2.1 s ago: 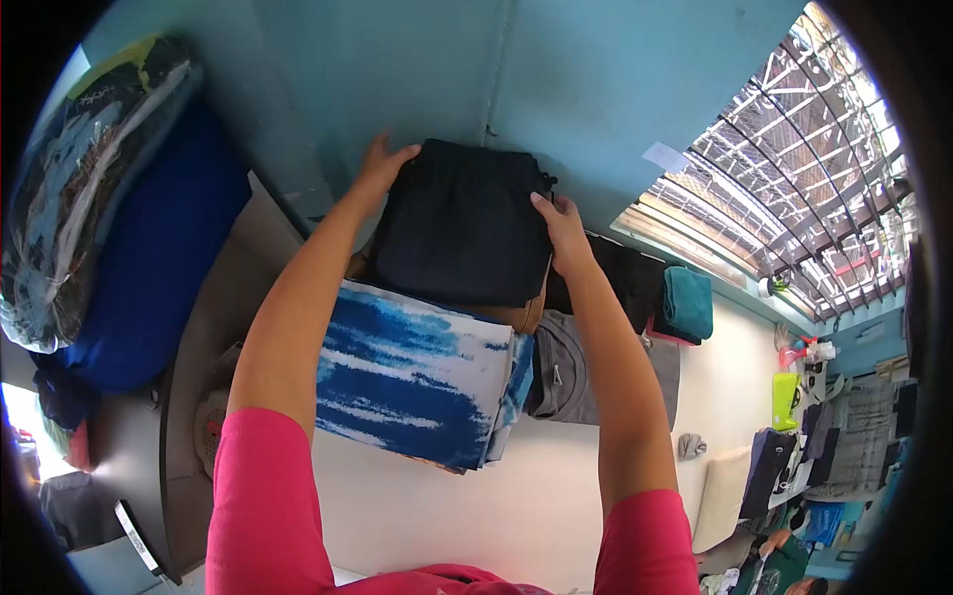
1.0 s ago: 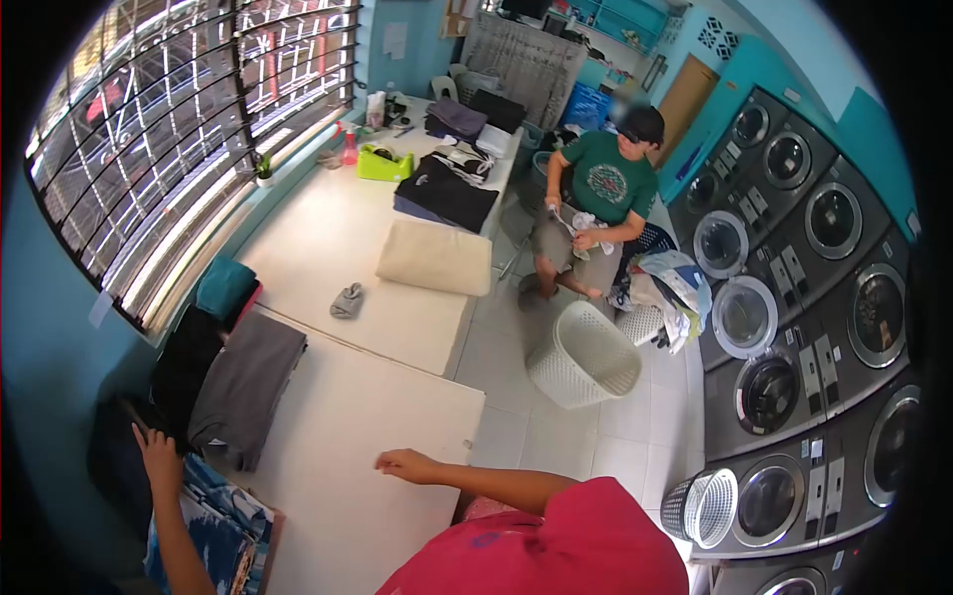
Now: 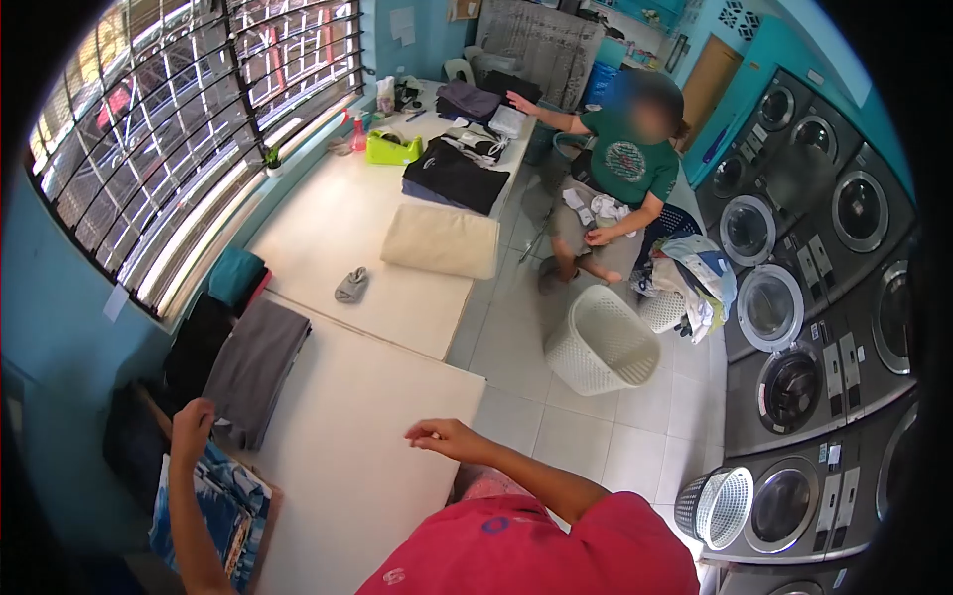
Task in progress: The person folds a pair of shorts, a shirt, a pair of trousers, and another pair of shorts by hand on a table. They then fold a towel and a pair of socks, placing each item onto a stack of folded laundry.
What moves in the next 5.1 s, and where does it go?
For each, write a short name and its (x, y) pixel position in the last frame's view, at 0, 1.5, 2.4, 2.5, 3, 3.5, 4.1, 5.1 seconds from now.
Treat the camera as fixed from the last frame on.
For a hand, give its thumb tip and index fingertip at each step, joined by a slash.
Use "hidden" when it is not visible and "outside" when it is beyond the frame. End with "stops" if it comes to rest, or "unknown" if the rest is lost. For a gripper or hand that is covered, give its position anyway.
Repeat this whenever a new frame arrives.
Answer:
folded cream towel: (441, 241) (436, 251) (438, 218) (409, 267) (350, 436) stops
left hand: (209, 418)/(209, 409) (418, 400)/(412, 398) (371, 451)/(367, 445) (357, 485)/(353, 479) (254, 589)/(254, 581) (238, 568)/(241, 559) (246, 533)/(245, 523) (230, 528)/(243, 523)
right hand: (418, 443)/(408, 437) (481, 246)/(480, 254) (425, 215)/(423, 181) (400, 289)/(391, 245) (283, 508)/(279, 504) (247, 510)/(249, 513) (205, 485)/(223, 492) (187, 480)/(203, 492)

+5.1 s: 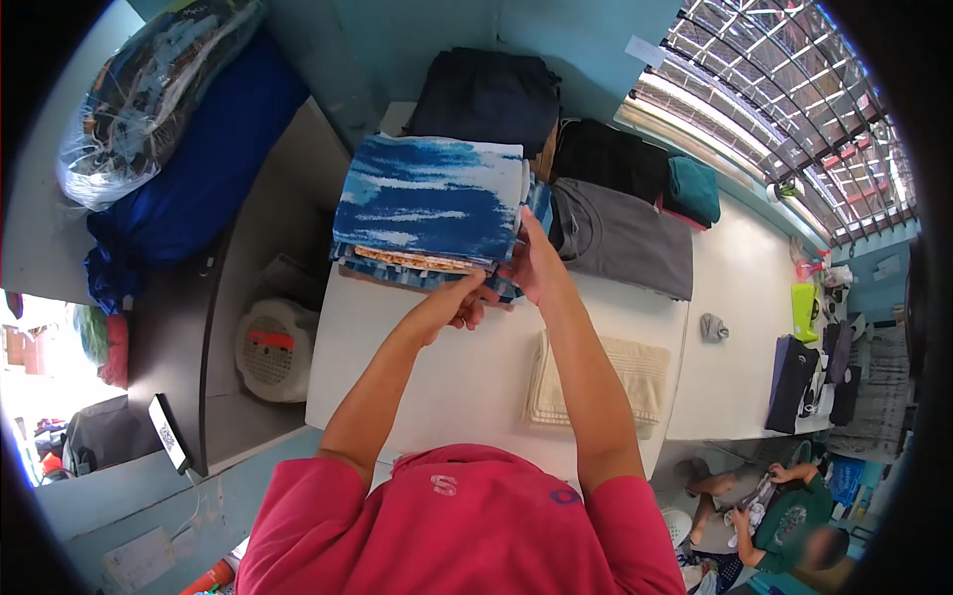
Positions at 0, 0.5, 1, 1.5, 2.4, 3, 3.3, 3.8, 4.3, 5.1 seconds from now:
folded cream towel: (600, 382) (600, 382) (600, 382) (600, 382) (600, 382) (598, 384) (603, 380) (585, 369) (600, 381) (446, 217)
small stack of folded blue-and-white cloths: (429, 201) (424, 190) (402, 288) (420, 380) stops
left hand: (479, 280)/(488, 293) (445, 254)/(478, 242) (257, 292)/(300, 261) (364, 377)/(346, 340) (340, 246)/(337, 253) (480, 382)/(466, 359) (554, 389)/(526, 361) (521, 393)/(506, 366) (540, 405)/(531, 393) (365, 231)/(354, 221)
right hand: (523, 208)/(499, 223) (483, 189)/(484, 185) (473, 339)/(496, 289) (499, 404)/(505, 371) (527, 286)/(529, 280) (654, 391)/(661, 380) (636, 440)/(647, 423) (659, 408)/(667, 399) (665, 409)/(665, 389) (511, 247)/(530, 232)

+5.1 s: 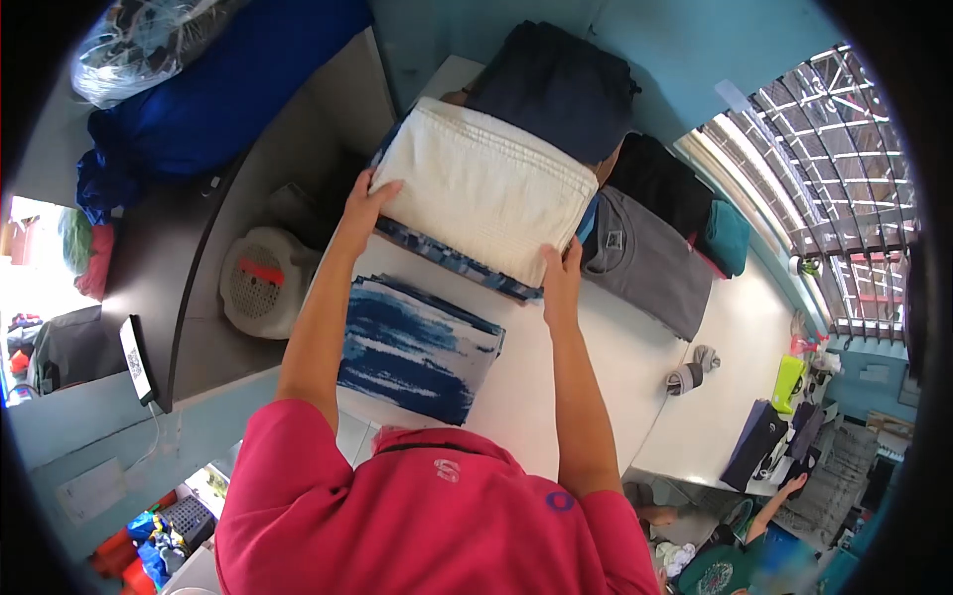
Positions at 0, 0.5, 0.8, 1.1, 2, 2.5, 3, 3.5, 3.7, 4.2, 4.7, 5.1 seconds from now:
folded cream towel: (481, 190) (543, 228) stops
small stack of folded blue-and-white cloths: (417, 350) (417, 350) (418, 354) (409, 355) (514, 184) stops
pair of black socks with grey heels: hidden hidden hidden hidden (629, 408) (629, 408) (630, 409) (650, 411) (630, 403) (626, 399) (607, 382) (605, 377)
left hand: (398, 187)/(386, 172) (334, 306)/(320, 281) (364, 359)/(353, 331) (339, 354)/(341, 336) (512, 158)/(516, 104) (586, 302)/(611, 280) (585, 419)/(590, 404) (615, 391)/(613, 377) (582, 382)/(587, 365) (600, 412)/(615, 402) (588, 396)/(601, 388) (599, 341)/(598, 320)
right hand: (550, 248)/(569, 236) (508, 365)/(527, 348) (469, 367)/(476, 355) (469, 368)/(479, 344) (571, 212)/(579, 206) (598, 440)/(608, 431) (654, 415)/(663, 411) (678, 434)/(681, 426) (667, 429)/(669, 422) (692, 452)/(690, 446) (770, 559)/(775, 552) (785, 591)/(802, 584)

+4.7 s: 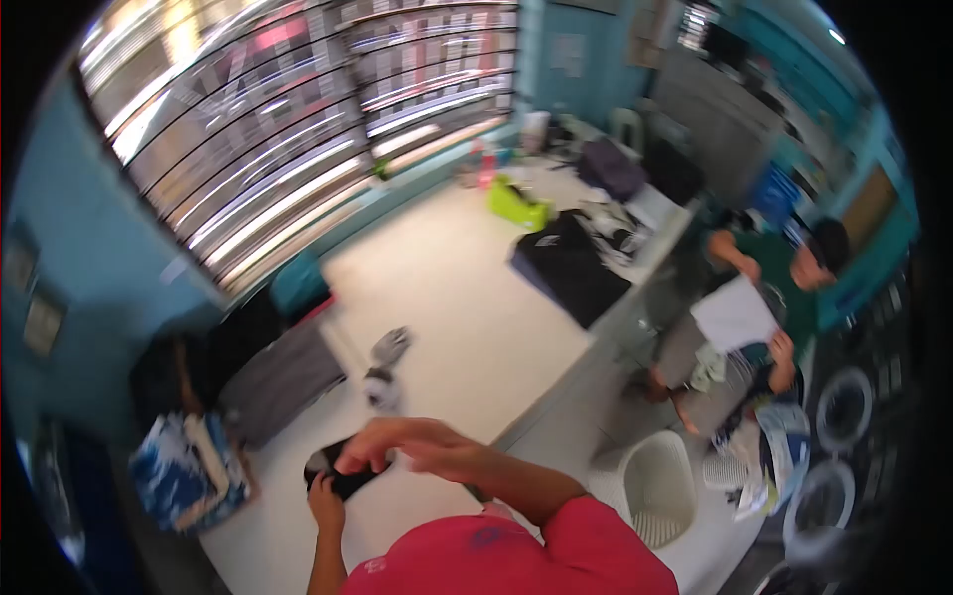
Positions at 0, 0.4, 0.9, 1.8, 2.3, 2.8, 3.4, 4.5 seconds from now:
left hand: (332, 491)/(331, 479) (283, 467)/(270, 459) (242, 422)/(243, 432) (236, 438)/(239, 435) (289, 470)/(274, 453) (437, 529)/(432, 498) (443, 524)/(423, 487) (311, 521)/(295, 508)
right hand: (406, 461)/(363, 460) (262, 536)/(191, 516) (317, 347)/(339, 347) (305, 356)/(313, 343) (419, 521)/(415, 515) (558, 524)/(554, 519) (591, 563)/(587, 563) (393, 467)/(394, 461)

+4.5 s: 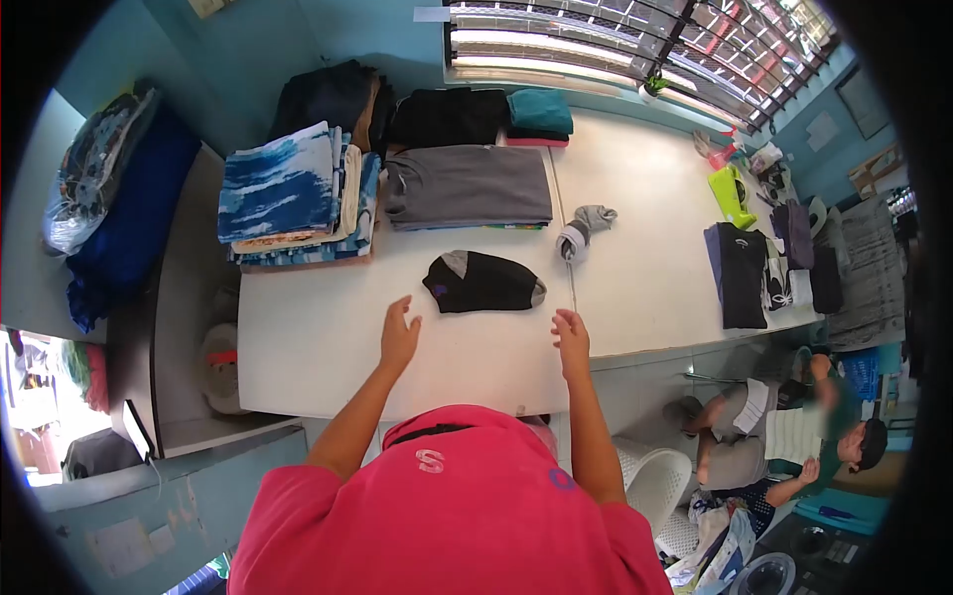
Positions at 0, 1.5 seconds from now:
left hand: (420, 319)/(413, 297) (474, 306)/(476, 284)
right hand: (558, 317)/(556, 313) (595, 204)/(599, 193)

